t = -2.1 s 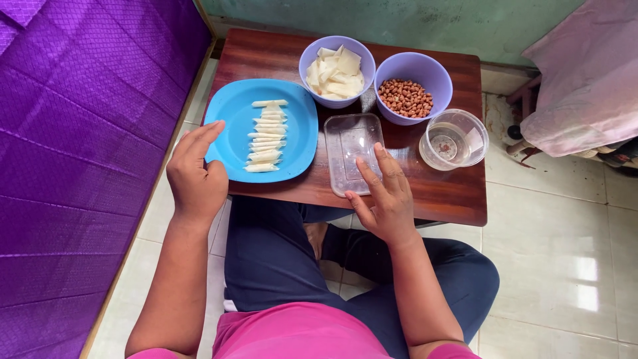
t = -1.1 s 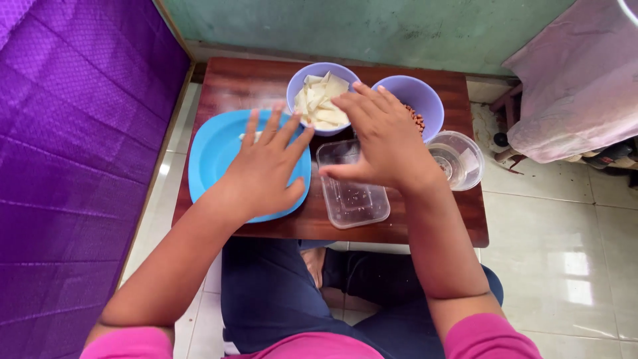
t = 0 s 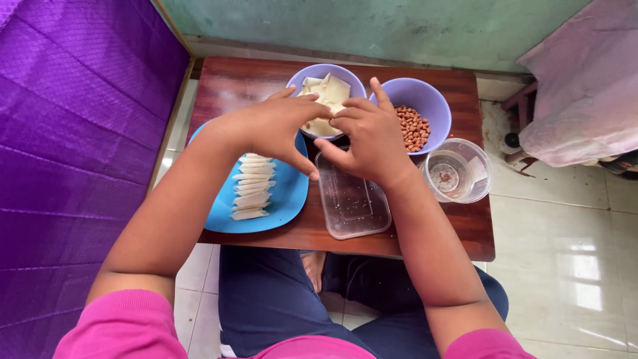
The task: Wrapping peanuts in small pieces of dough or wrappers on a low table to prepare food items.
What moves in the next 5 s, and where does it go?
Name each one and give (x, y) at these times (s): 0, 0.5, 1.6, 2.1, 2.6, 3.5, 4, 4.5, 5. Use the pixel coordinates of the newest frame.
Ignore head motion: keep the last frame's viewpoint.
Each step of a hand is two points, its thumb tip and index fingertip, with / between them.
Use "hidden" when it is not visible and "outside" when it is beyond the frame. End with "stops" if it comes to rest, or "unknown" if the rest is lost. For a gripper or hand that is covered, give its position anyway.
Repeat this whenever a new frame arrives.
thin white dough wrapper: hidden (323, 126) (331, 140) (349, 163) (348, 174) (372, 189) stops
left hand: (317, 177)/(327, 119) (314, 130)/(326, 119) (338, 155)/(334, 127) (354, 171)/(340, 148) (343, 176)/(338, 179) (368, 192)/(369, 197) (383, 201)/(374, 191) (372, 190)/(373, 189) (364, 182)/(366, 192)
right hand: (316, 141)/(331, 122) (325, 133)/(325, 127) (334, 124)/(335, 108) (337, 148)/(335, 131) (337, 162)/(328, 144) (373, 190)/(381, 164) (382, 191)/(389, 170) (384, 190)/(389, 176) (391, 188)/(391, 178)

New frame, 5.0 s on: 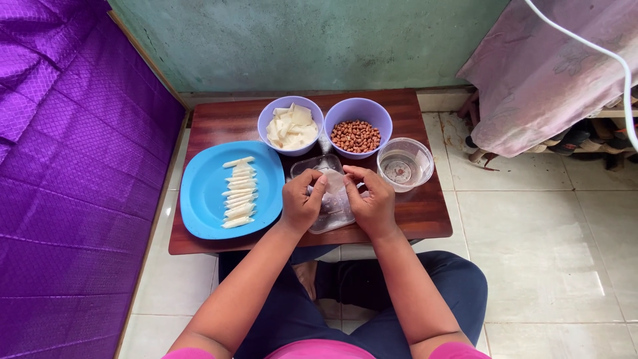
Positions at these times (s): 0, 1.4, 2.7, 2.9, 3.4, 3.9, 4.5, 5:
left hand: (324, 176)/(328, 185) (327, 179)/(330, 192) (331, 181)/(332, 187) (330, 179)/(332, 186) (332, 181)/(330, 185) stops
right hand: (345, 177)/(343, 168) (329, 191)/(327, 174) (339, 180)/(333, 173) (339, 179)/(333, 174) (341, 178)/(337, 177) (343, 178)/(339, 177) (341, 179)/(338, 175) (338, 181)/(335, 174)

